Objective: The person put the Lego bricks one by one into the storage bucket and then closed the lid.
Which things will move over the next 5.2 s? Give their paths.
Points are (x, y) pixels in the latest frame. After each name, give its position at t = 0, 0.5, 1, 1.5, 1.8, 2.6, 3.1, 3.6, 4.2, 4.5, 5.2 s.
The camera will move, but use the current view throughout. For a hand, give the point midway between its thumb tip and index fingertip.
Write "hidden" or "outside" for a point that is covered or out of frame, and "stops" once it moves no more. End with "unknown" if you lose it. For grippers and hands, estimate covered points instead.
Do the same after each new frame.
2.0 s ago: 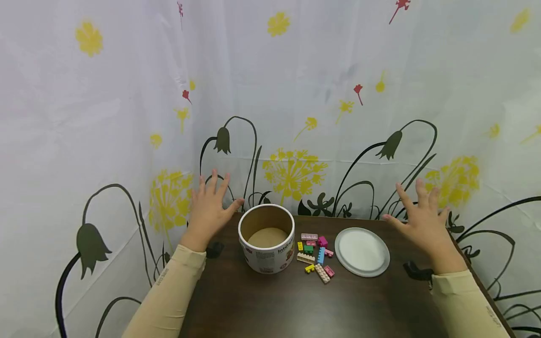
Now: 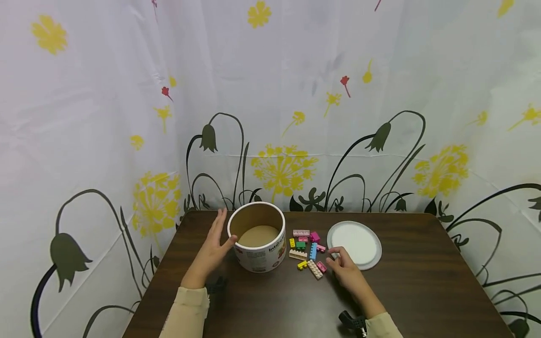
small pink Lego brick: (321, 267) (321, 267) (322, 265) (323, 265) (324, 266) (327, 253) (297, 216) (258, 209) (262, 232) stops
left hand: (223, 221) (228, 225) (232, 226) stops
right hand: (315, 254) (310, 260) (309, 262) (310, 265) (311, 263) (313, 250) (286, 215) (247, 207) (245, 207) (245, 207) (276, 209)

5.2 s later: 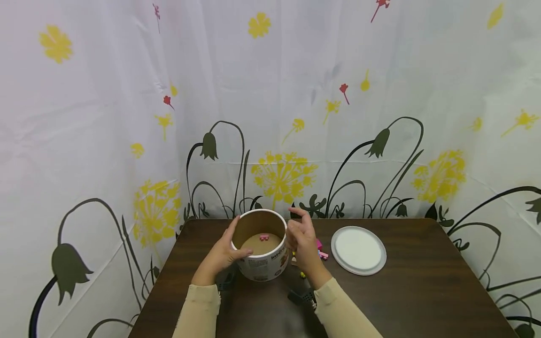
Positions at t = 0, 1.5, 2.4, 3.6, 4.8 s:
long cream Lego brick: hidden (318, 277) (327, 268) (301, 240) (258, 226)
right hand: (279, 215) (308, 279) (321, 266) (298, 236) (251, 215)

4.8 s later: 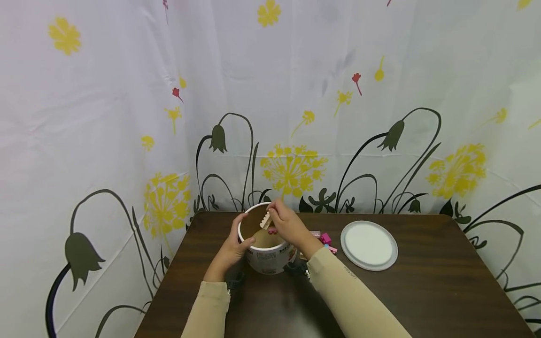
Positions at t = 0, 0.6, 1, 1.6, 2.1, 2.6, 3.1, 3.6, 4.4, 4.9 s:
long cream Lego brick: (265, 220) (271, 223) (267, 237) stops
right hand: (258, 209) (258, 207) (259, 209) (279, 217) (310, 237) (303, 263) (297, 268) (299, 272) (302, 264) (301, 263)

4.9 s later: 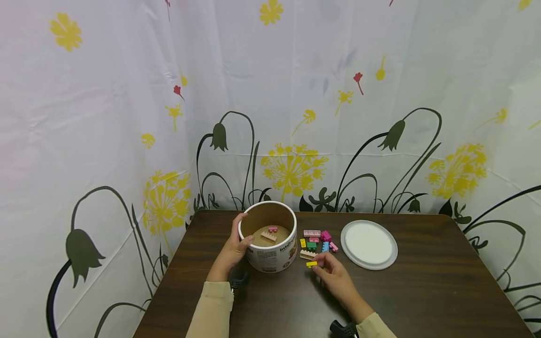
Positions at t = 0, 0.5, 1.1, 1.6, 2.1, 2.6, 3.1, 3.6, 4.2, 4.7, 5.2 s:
small yellow Lego brick: (312, 264) (313, 251) (287, 216) (263, 215) (260, 220) (271, 241) stops
right hand: (301, 262) (302, 248) (277, 218) (256, 215) (254, 217) (255, 216) (260, 215) (282, 219) (312, 232) (314, 248) (313, 247)

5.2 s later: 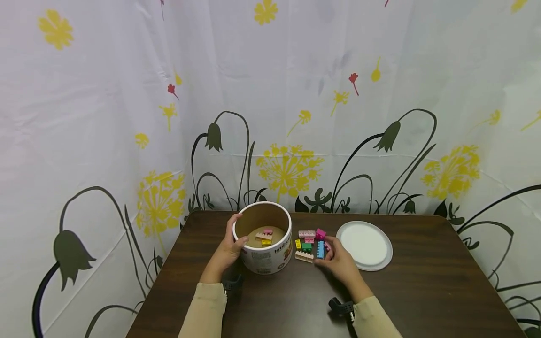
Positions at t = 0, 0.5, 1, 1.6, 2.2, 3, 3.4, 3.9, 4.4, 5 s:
long light blue Lego brick: (320, 250) (321, 251) (321, 251) (321, 250) (307, 224) (256, 206) (256, 207) (252, 206) hidden hidden
right hand: (309, 248) (308, 250) (309, 251) (309, 250) (298, 225) (247, 206) (246, 208) (246, 207) (247, 208) (257, 200)

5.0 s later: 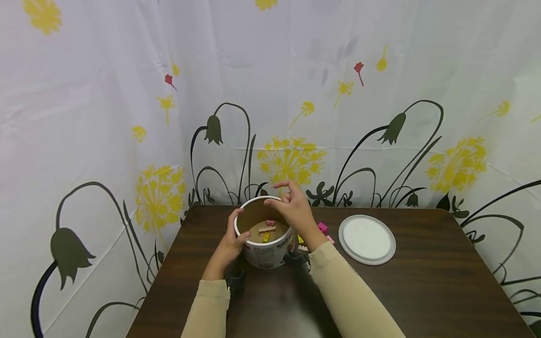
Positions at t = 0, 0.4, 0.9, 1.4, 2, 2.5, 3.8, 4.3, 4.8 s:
small light pink Lego brick: (330, 239) (330, 239) (330, 239) (330, 239) (329, 241) (326, 247) (326, 245) (326, 244) (310, 226)
right hand: (260, 195) (297, 197) (316, 225) (316, 238) (318, 240) (314, 245) (310, 245) (310, 244) (294, 227)

